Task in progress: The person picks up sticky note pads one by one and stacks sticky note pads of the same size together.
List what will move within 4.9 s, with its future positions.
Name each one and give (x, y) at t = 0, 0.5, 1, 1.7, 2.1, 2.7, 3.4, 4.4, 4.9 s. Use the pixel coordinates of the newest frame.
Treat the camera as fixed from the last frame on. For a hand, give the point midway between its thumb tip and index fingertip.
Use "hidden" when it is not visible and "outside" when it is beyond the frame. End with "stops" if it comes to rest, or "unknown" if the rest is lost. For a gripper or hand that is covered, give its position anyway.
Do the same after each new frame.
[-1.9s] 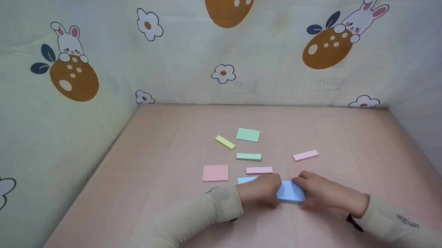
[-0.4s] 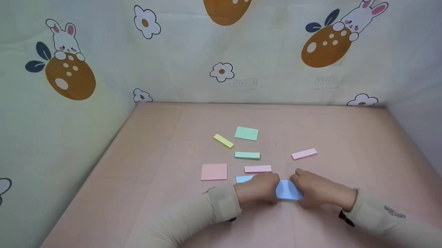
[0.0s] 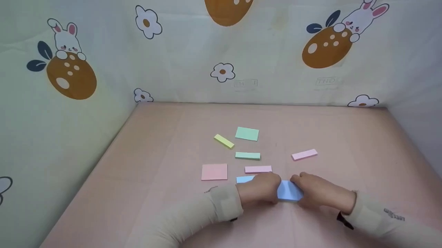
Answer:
right hand: (293, 196) (295, 197) (294, 196) (295, 196) (294, 197) (294, 195) (294, 195) (295, 196) (275, 151)

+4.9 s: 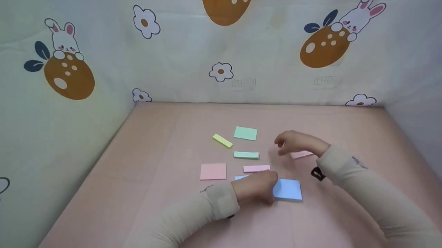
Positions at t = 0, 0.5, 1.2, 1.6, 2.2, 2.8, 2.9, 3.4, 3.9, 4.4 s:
green square sticky note pad: (246, 133) (246, 133) (245, 134) (247, 137) (248, 138) (260, 139) (266, 146) (291, 177) (291, 189) (289, 189)
right hand: (273, 150) (253, 139) (249, 139) (250, 143) (251, 145) (264, 145) (270, 152) (297, 183) (296, 194) (284, 193)

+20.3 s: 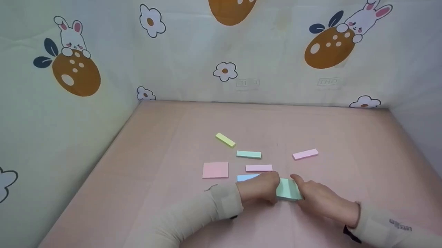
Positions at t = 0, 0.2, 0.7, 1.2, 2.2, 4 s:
right hand: (293, 192) (295, 192) (294, 192) (295, 190) (287, 187) (283, 182)

